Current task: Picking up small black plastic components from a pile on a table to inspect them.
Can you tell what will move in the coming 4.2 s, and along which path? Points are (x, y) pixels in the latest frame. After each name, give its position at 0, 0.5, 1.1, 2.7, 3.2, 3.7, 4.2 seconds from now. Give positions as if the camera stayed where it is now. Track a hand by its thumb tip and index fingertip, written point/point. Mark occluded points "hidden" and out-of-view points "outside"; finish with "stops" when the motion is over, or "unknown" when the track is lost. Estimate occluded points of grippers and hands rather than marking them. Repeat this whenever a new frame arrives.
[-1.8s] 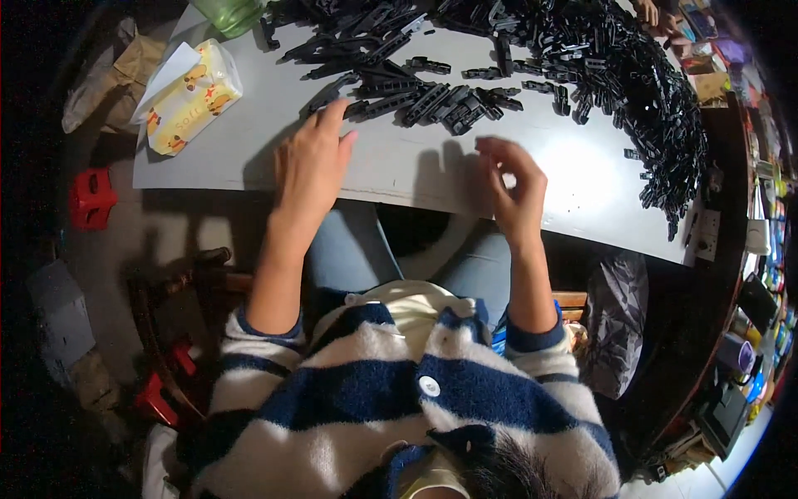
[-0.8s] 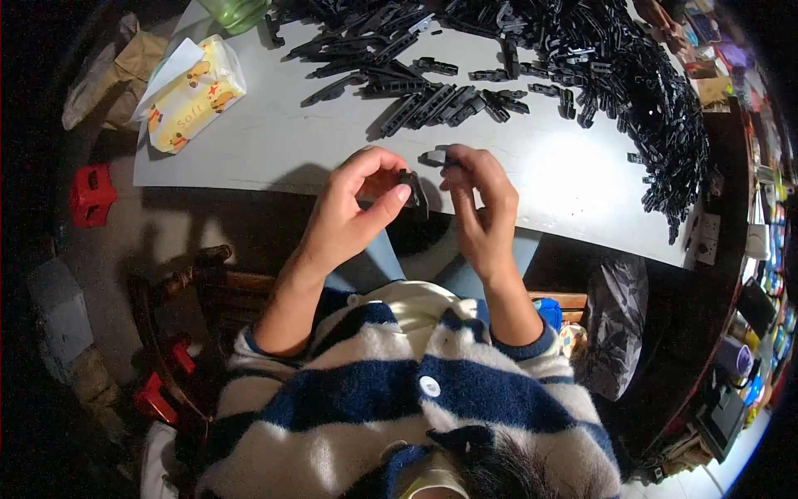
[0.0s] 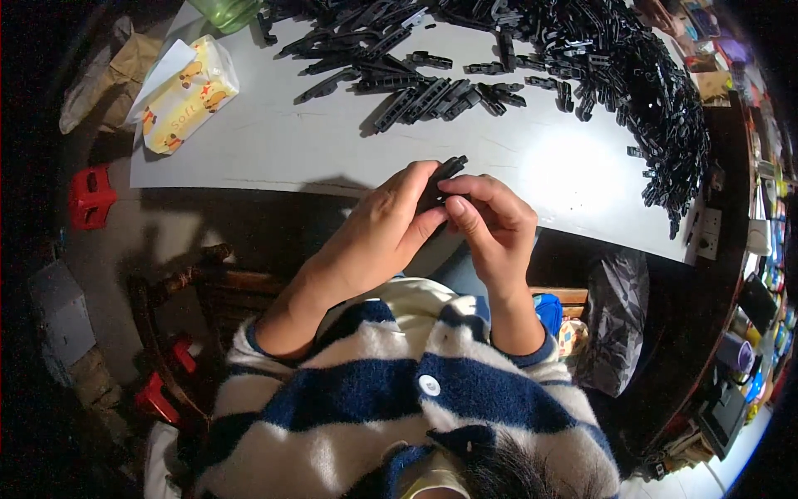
long black plastic part: (439, 182) (450, 210) (492, 136) (495, 190) hidden hidden hidden
long black plastic part: (393, 110) (393, 110) (398, 106) (450, 176) (458, 200) (467, 213) (514, 182)
left hand: (439, 210)/(436, 163) (454, 232)/(454, 201) (403, 129)/(400, 114) (447, 198)/(442, 167) (462, 221)/(457, 192) (458, 239)/(454, 200) (404, 136)/(408, 110)
right hand: (449, 201)/(445, 184) (476, 212)/(455, 188) (477, 128)/(475, 119) (466, 182)/(466, 157) (490, 201)/(470, 180) (491, 213)/(468, 196) (531, 147)/(516, 151)

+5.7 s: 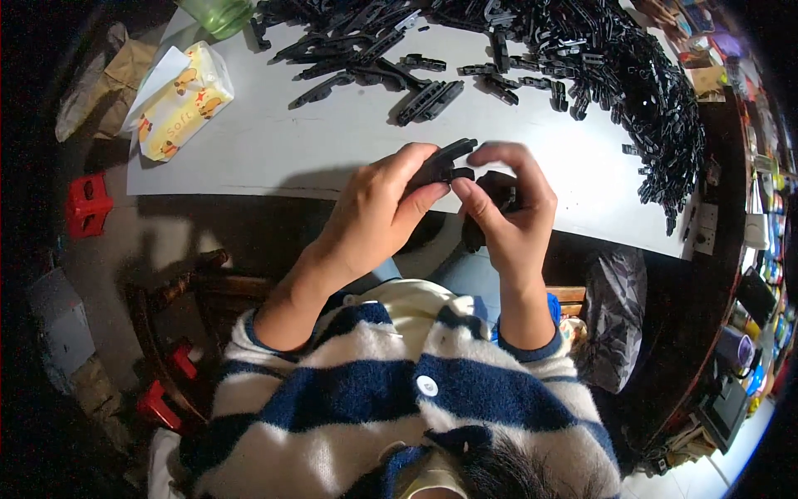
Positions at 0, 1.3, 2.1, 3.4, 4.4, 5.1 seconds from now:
long black plastic part: (439, 165) (442, 229) hidden hidden hidden hidden
long black plastic part: (418, 102) (418, 102) (420, 89) (469, 161) (447, 229) (427, 302)
left hand: (439, 185)/(436, 152) (433, 243)/(428, 211) (412, 96)/(408, 88) (460, 181)/(462, 143) (423, 238)/(422, 217) (404, 298)/(411, 276)
right hand: (455, 182)/(471, 161) (459, 230)/(447, 212) (509, 109)/(512, 99) (478, 177)/(486, 156) (432, 242)/(445, 219) (418, 308)/(441, 292)

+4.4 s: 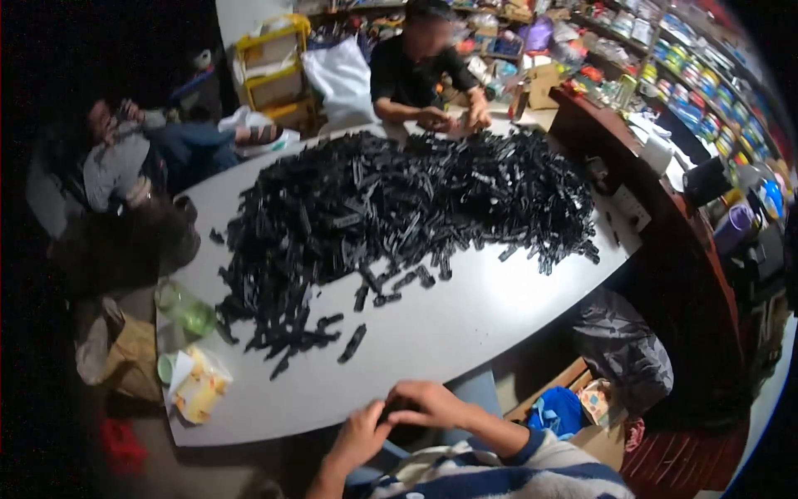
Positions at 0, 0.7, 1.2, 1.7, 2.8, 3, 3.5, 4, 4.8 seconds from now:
long black plastic part: (391, 409) (409, 456) (408, 396) (416, 306) hidden hidden hidden hidden hidden
long black plastic part: (353, 343) (353, 343) (353, 343) (366, 340) (379, 366) (386, 376) (393, 385) (426, 309) (385, 394)
long black plastic part: hidden hidden hidden hidden (316, 335) (316, 335) (316, 335) (319, 332) (339, 361)
small black plastic clip: hidden hidden hidden hidden (392, 286) (392, 286) (392, 286) (404, 277) (359, 361)
left hand: (392, 420)/(385, 408) (404, 462)/(400, 447) (406, 412)/(398, 405) (367, 349)/(360, 340) (389, 378)/(377, 359) (398, 388)/(389, 369) (407, 395)/(392, 374) (327, 344)/(311, 333) (357, 366)/(349, 350)
right hand: (392, 421)/(396, 402) (412, 464)/(427, 447) (423, 378)/(417, 374) (407, 275)/(403, 273) (392, 371)/(399, 357) (400, 372)/(390, 362) (410, 366)/(397, 366) (416, 280)/(416, 280) (368, 366)/(369, 353)

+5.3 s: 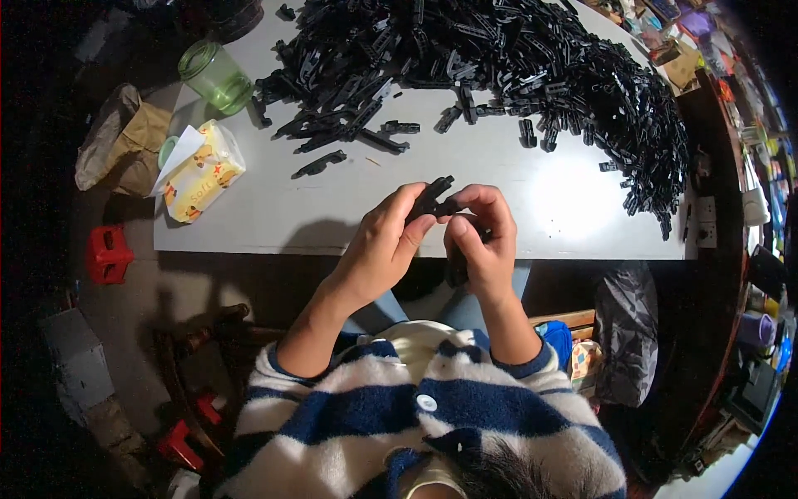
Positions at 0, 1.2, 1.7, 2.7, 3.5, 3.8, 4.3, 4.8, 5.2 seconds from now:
long black plastic part: (456, 263) (467, 292) hidden hidden hidden hidden hidden hidden hidden
long black plastic part: (426, 200) (449, 253) hidden hidden hidden hidden hidden hidden hidden
long black plastic part: (382, 142) (382, 142) (382, 142) (423, 194) (447, 224) (451, 237) (432, 202) (438, 161) (451, 230)
small black plastic clip: (448, 119) (448, 119) (448, 119) (438, 208) (455, 233) hidden hidden hidden hidden
long black plastic part: (318, 165) (318, 165) (318, 165) (318, 165) (318, 165) (318, 165) (318, 165) (343, 190) (362, 187)
small black plastic clip: (400, 127) (400, 127) (400, 127) (400, 127) (400, 127) (400, 127) (400, 127) (414, 150) (408, 219)
left hand: (433, 219)/(426, 187) (444, 275)/(445, 239) (414, 239)/(410, 219) (430, 213)/(417, 180) (446, 241)/(448, 214) (455, 248)/(452, 225) (417, 227)/(408, 192) (356, 194)/(345, 178) (375, 187)/(376, 176)
right hand: (452, 216)/(459, 200) (470, 248)/(447, 239) (451, 259)/(439, 248) (452, 197)/(450, 194) (477, 234)/(436, 192) (483, 229)/(447, 210) (463, 181)/(439, 180) (420, 160)/(420, 154) (429, 219)/(422, 212)

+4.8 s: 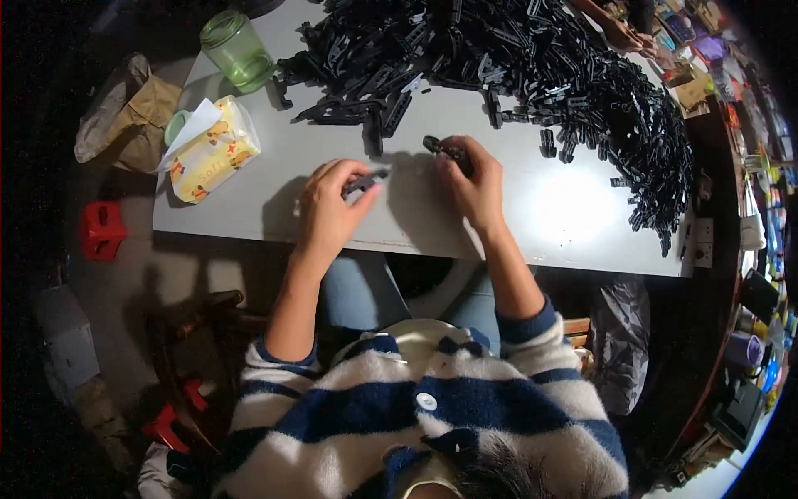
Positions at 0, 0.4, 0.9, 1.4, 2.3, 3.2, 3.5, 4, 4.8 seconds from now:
long black plastic part: (461, 161) (478, 233) (497, 239) (505, 245) hidden hidden hidden hidden hidden
long black plastic part: (365, 182) (396, 182) (451, 215) (456, 234) (527, 165) (499, 243) (482, 269) (486, 269) (495, 294)
small black plastic clip: (439, 147) (437, 218) (467, 226) hidden hidden hidden hidden hidden hidden
long black plastic part: (398, 112) (398, 112) (398, 112) (398, 112) (398, 112) (457, 160) (453, 169) (470, 207) (478, 251)
small black plastic clip: hidden hidden hidden hidden hidden (471, 196) (454, 217) (475, 215) hidden
left hand: (374, 187)/(365, 170) (404, 183)/(403, 171) (451, 241)/(451, 192) (459, 252)/(460, 220) (410, 201)/(416, 177) (456, 169)/(447, 155) (455, 178)/(451, 170) (462, 223)/(457, 192) (463, 264)/(463, 235)
right hand: (442, 158)/(443, 152) (455, 220)/(446, 212) (462, 226)/(469, 221) (483, 233)/(463, 211) (528, 135)/(533, 132) (483, 199)/(482, 179) (464, 226)/(460, 202) (475, 222)/(479, 211) (491, 249)/(471, 225)

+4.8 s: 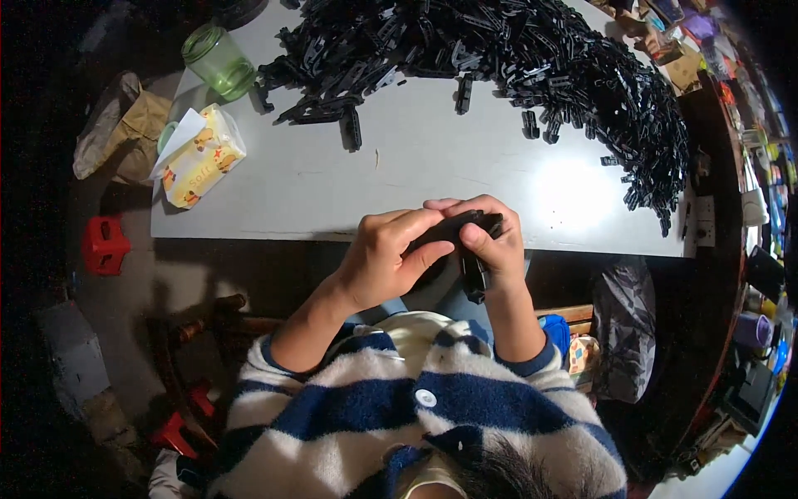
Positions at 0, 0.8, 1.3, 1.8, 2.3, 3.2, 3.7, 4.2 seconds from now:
long black plastic part: (449, 230) (442, 295) (424, 295) (425, 306) hidden hidden hidden hidden
long black plastic part: (352, 127) (352, 127) (352, 127) (352, 127) (354, 133) (421, 171) (433, 185) (442, 211)
small black plastic clip: hidden hidden hidden hidden (514, 192) (446, 177) (451, 195) hidden
left hand: (442, 247)/(441, 219) (432, 311)/(437, 276) (410, 313)/(417, 280) (406, 322)/(409, 301) (336, 146)/(354, 120) (425, 183)/(421, 161) (431, 203)/(428, 174) (446, 226)/(441, 199)
right hand: (466, 229)/(447, 207) (444, 312)/(454, 279) (430, 315)/(443, 283) (429, 328)/(441, 297) (539, 186)/(518, 182) (441, 191)/(438, 187) (449, 197)/(454, 191) (466, 210)/(451, 192)

